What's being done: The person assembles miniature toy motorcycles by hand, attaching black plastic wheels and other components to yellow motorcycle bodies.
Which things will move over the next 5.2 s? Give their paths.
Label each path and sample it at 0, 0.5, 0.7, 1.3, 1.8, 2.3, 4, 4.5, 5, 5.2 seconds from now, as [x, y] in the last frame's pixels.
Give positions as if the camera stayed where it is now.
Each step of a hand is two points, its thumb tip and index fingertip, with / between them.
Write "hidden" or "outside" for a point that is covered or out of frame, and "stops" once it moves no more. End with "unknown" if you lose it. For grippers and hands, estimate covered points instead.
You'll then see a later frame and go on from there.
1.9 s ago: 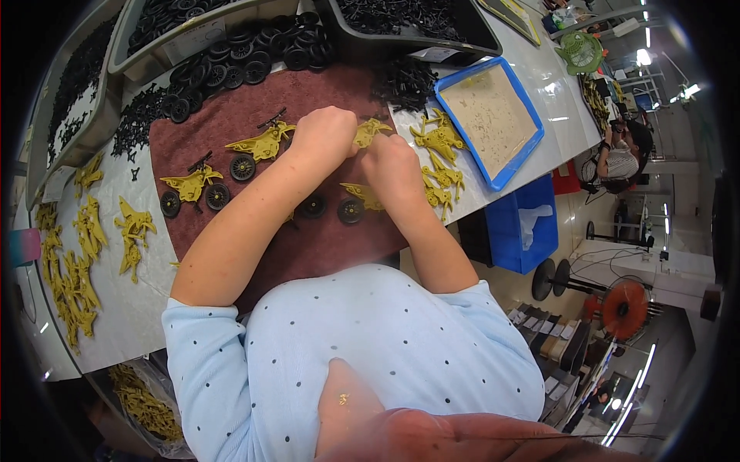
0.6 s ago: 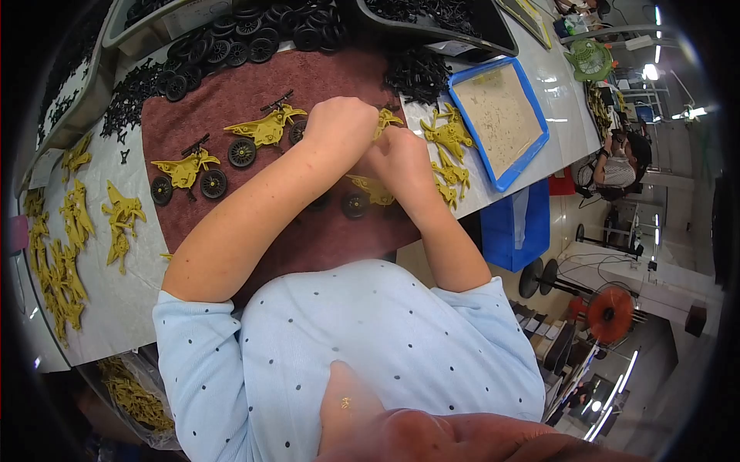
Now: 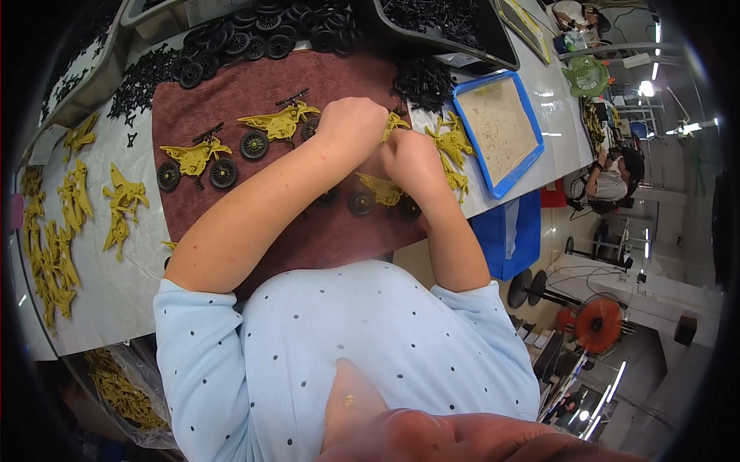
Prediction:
left hand: [369, 136]/[362, 128] [368, 129]/[360, 129] [370, 122]/[354, 120] [158, 76]/[153, 47] [353, 128]/[363, 117] [361, 137]/[369, 121] [358, 152]/[370, 130] [357, 151]/[371, 128] [358, 198]/[374, 178] [352, 202]/[367, 184]
right hand: [383, 146]/[390, 148] [386, 139]/[395, 152] [407, 115]/[410, 130] [413, 93]/[409, 89] [389, 108]/[388, 101] [399, 100]/[405, 95] [386, 112]/[380, 103] [463, 141]/[457, 127] [433, 206]/[442, 187] [433, 204]/[444, 188]

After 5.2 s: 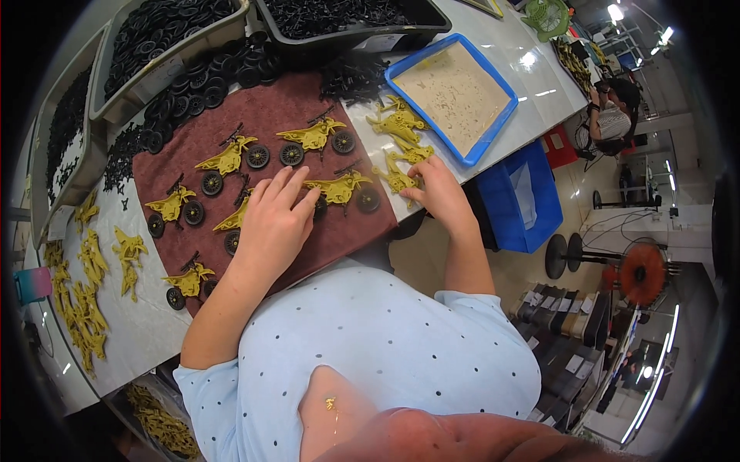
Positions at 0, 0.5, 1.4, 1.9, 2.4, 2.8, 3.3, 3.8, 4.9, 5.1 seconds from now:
yellow motorcycle body half: [398, 179] [390, 175] [338, 190] [345, 183] stops
left hand: [306, 210]/[314, 189] [297, 197]/[299, 169] [324, 208]/[327, 182] [328, 206]/[332, 182] stops
right hand: [406, 191]/[414, 172] [405, 185]/[404, 162] [354, 191]/[343, 177] [349, 189]/[350, 159] [344, 189]/[359, 149] [350, 187]/[361, 151] [360, 180]/[365, 161] [358, 182]/[363, 161] [355, 182]/[362, 162] [348, 187]/[362, 162]

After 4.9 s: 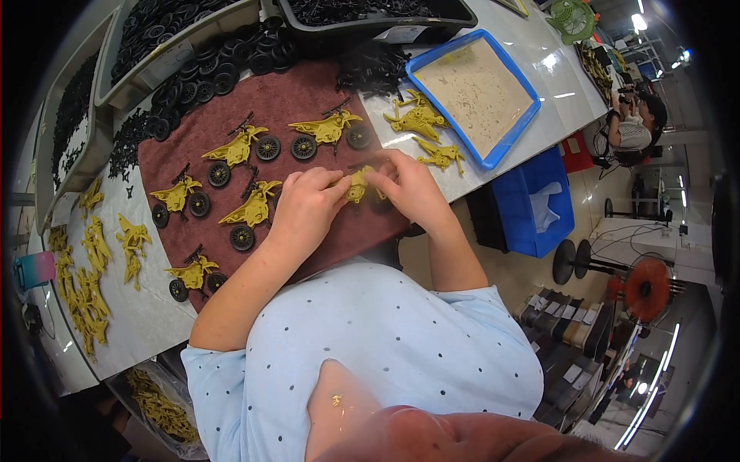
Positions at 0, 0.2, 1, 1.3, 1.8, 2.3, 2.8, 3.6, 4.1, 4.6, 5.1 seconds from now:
right hand: [368, 178]/[376, 158] [360, 183]/[376, 158] [360, 185]/[376, 157] [360, 185]/[375, 157] [356, 187]/[376, 156] [365, 185]/[376, 156] [352, 193]/[373, 145] [353, 203]/[375, 152] [365, 219]/[373, 147] [364, 200]/[361, 183] [360, 202]/[355, 187]

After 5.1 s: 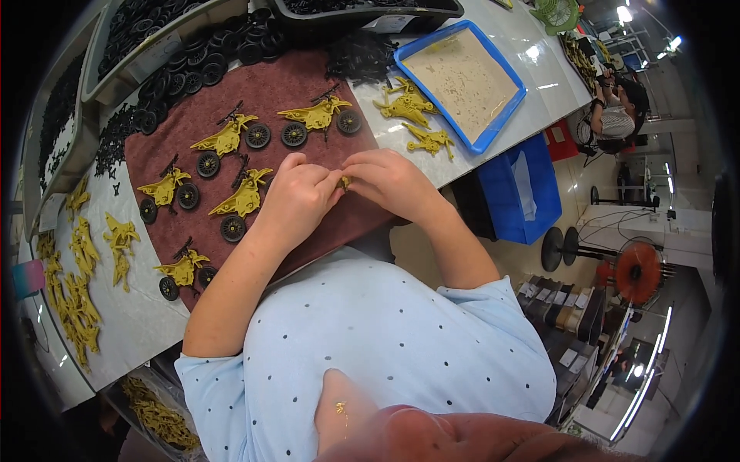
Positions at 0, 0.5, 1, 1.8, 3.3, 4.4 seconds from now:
yellow toy motorcycle with black wheels: [343, 182] [337, 181] [343, 182] [352, 187] [355, 172] [355, 172]
yellow motorcycle body half: [345, 181] [338, 180] [344, 181] [352, 183] [356, 170] [356, 170]
yellow motorcycle body half: [430, 141] [430, 141] [430, 141] [430, 141] [427, 141] [412, 122]
left hand: [337, 192]/[339, 175] [327, 193]/[331, 170] [329, 194]/[334, 172] [333, 206]/[331, 177] outside outside
right hand: [352, 188]/[348, 172] [355, 186]/[352, 172] [361, 185]/[353, 170] [357, 205]/[358, 167] [447, 144]/[428, 133] [426, 129]/[421, 113]

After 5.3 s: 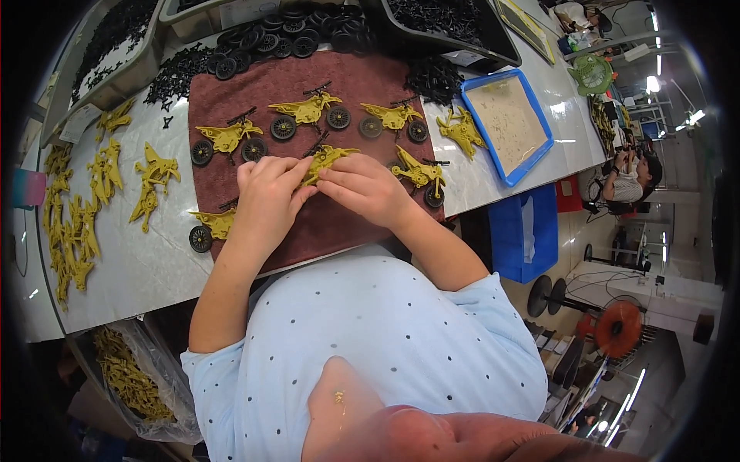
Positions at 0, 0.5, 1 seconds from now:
left hand: [311, 193]/[307, 160] [321, 205]/[320, 163] [304, 190]/[315, 153]
right hand: [336, 195]/[325, 180] [341, 206]/[337, 196] [347, 179]/[346, 140]

